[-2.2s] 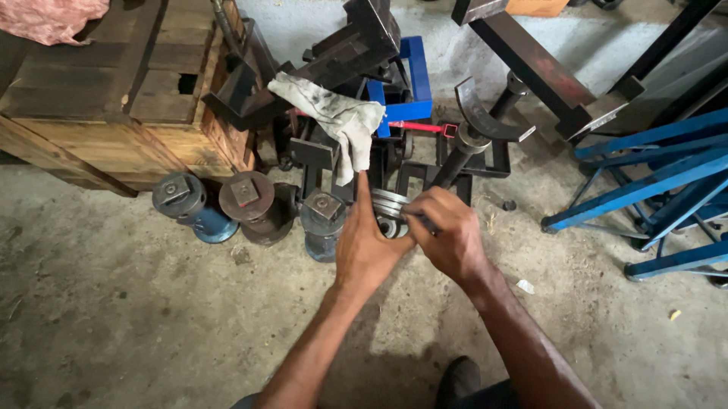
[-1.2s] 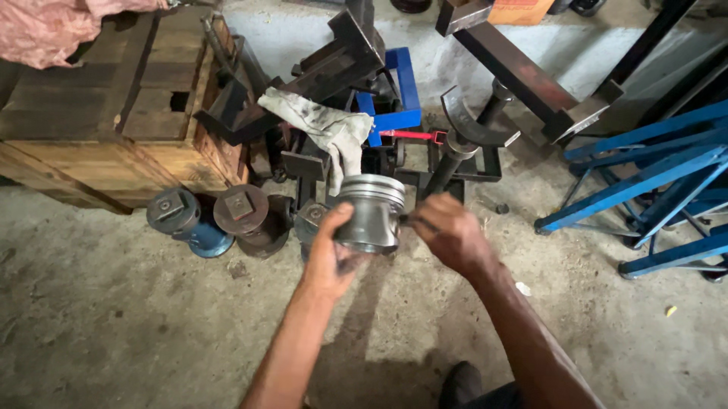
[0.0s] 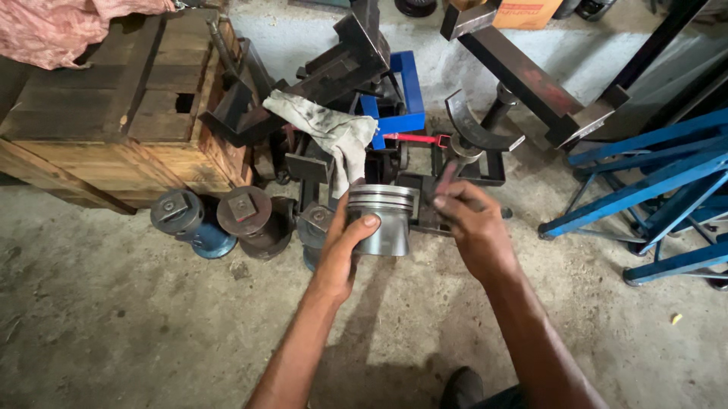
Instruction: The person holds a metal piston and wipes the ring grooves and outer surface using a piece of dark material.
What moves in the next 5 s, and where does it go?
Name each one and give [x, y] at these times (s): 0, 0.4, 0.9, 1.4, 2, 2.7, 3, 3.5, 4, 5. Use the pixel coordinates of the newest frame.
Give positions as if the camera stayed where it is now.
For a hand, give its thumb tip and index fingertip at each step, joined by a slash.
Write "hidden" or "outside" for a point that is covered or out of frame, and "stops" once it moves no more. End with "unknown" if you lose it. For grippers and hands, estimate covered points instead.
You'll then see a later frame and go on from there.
small dark abrasive piece: [446, 180] [430, 210] [428, 218] [421, 223] [423, 225] [409, 235] [411, 234] [421, 224] [416, 230] [426, 205]
left hand: [371, 220]/[360, 184] [383, 227]/[353, 182] [392, 228]/[349, 180] [400, 233]/[345, 178] [407, 235]/[343, 177] [406, 249]/[354, 180] [407, 247]/[353, 181] [412, 236]/[342, 181] [402, 241]/[338, 184] [401, 231]/[330, 190]
right hand: [439, 201]/[438, 197] [419, 210]/[418, 195] [417, 218]/[416, 207] [414, 220]/[412, 213] [414, 220]/[415, 213] [402, 231]/[397, 226] [405, 228]/[399, 223] [410, 223]/[410, 217] [401, 227]/[400, 218] [407, 221]/[427, 176]

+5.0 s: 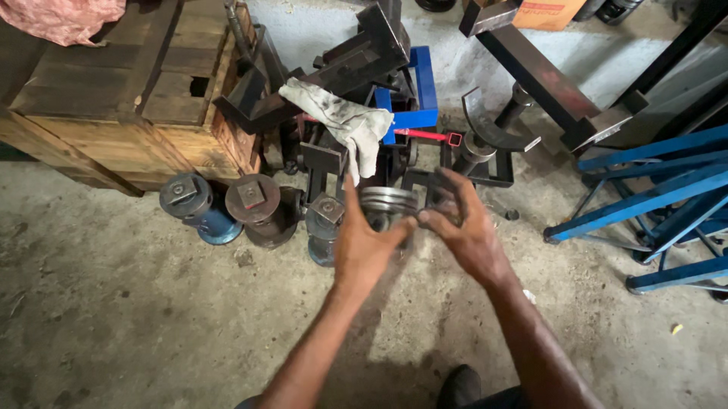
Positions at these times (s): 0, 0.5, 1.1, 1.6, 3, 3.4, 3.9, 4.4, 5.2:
silver metal piston: [388, 212] [403, 200] [393, 198] [405, 209] [413, 223] [408, 220] [412, 232] [416, 230] [397, 208]
small dark abrasive piece: [440, 201] [423, 212] [450, 202] [448, 204] [449, 214] [450, 218] [443, 216] [448, 216] [438, 218]
left hand: [414, 226]/[343, 181] [386, 204]/[349, 181] [399, 214]/[385, 202] [413, 227]/[394, 207] [422, 253]/[396, 198] [413, 246]/[393, 196] [424, 257]/[399, 208] [420, 259]/[406, 205] [408, 233]/[378, 188]
right hand: [421, 216]/[443, 172] [421, 209]/[409, 202] [444, 210]/[439, 198] [440, 204]/[440, 194] [438, 210]/[445, 208] [435, 211]/[442, 209] [431, 213]/[438, 210] [435, 212]/[441, 209] [425, 215]/[431, 207]

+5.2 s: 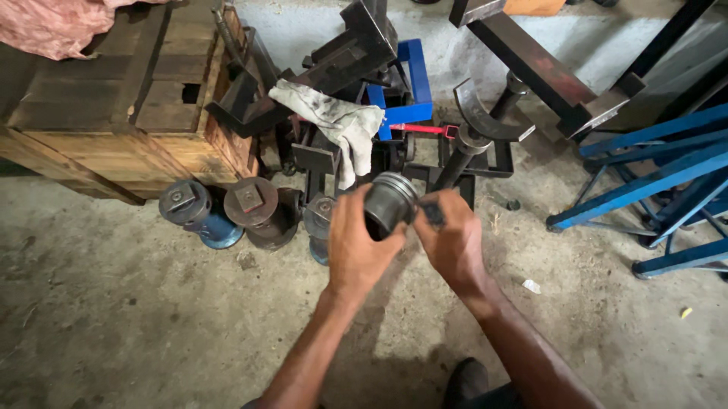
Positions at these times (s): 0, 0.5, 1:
silver metal piston: [389, 204] [370, 188] [365, 197]
small dark abrasive piece: [431, 212] [402, 225] [435, 198]
left hand: [402, 229]/[369, 186] [339, 190]/[348, 184] [322, 205]/[366, 194]
right hand: [418, 211]/[423, 202] [399, 228]/[404, 224] [426, 198]/[432, 191]

